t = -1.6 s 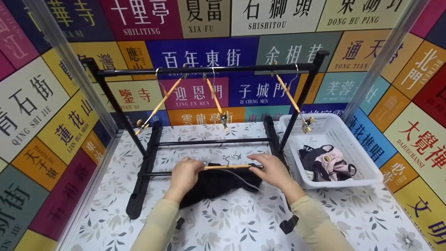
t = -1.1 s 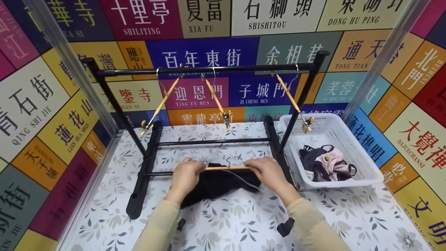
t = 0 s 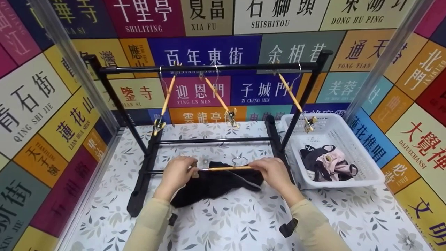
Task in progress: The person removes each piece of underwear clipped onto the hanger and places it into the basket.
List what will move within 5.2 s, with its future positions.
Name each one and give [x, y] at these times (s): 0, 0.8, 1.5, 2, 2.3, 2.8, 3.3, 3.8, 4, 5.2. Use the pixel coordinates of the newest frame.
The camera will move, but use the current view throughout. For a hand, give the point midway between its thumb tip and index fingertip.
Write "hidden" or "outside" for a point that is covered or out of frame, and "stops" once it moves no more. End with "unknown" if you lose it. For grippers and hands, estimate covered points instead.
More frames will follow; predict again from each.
wooden clip hanger: [229, 168] [230, 161] [231, 163] [229, 165] [228, 166] [227, 166] [220, 165] [204, 165] [198, 164] [185, 167]
left hand: [202, 162] [201, 154] [202, 158] [211, 158] [213, 161] [211, 164] [203, 166] [186, 168] [180, 168] [169, 174]
right hand: [256, 163] [257, 156] [257, 158] [255, 160] [253, 160] [251, 160] [252, 158] [248, 165] [244, 171] [238, 186]

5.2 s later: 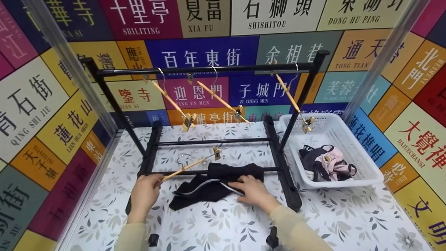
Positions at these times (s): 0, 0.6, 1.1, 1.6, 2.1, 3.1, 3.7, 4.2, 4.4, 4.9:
wooden clip hanger: [184, 169] [186, 171] [185, 173] [184, 174] [184, 174] [179, 171] [170, 166] [157, 154] [152, 149] [142, 140]
black underwear with gray trim: [216, 185] [218, 185] [230, 186] [251, 182] [277, 169] [328, 138] [342, 138] [332, 147] [327, 149] [319, 153]
left hand: [168, 176] [169, 177] [168, 180] [168, 180] [167, 181] [161, 178] [152, 174] [140, 164] [136, 159] [127, 153]
right hand: [237, 187] [244, 187] [257, 174] [277, 158] [298, 142] [366, 107] [383, 106] [355, 124] [348, 130] [334, 147]

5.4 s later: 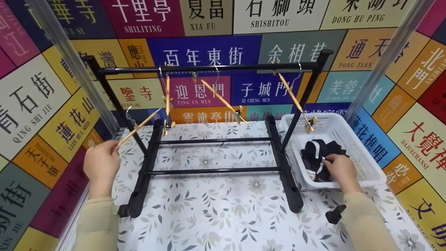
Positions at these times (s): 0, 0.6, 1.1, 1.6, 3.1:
wooden clip hanger: [137, 129] [131, 109] [123, 91] [134, 90] [152, 93]
left hand: [122, 141] [116, 125] [110, 108] [121, 103] [143, 104]
right hand: [328, 156] [324, 159] [329, 154] [328, 149] [299, 152]

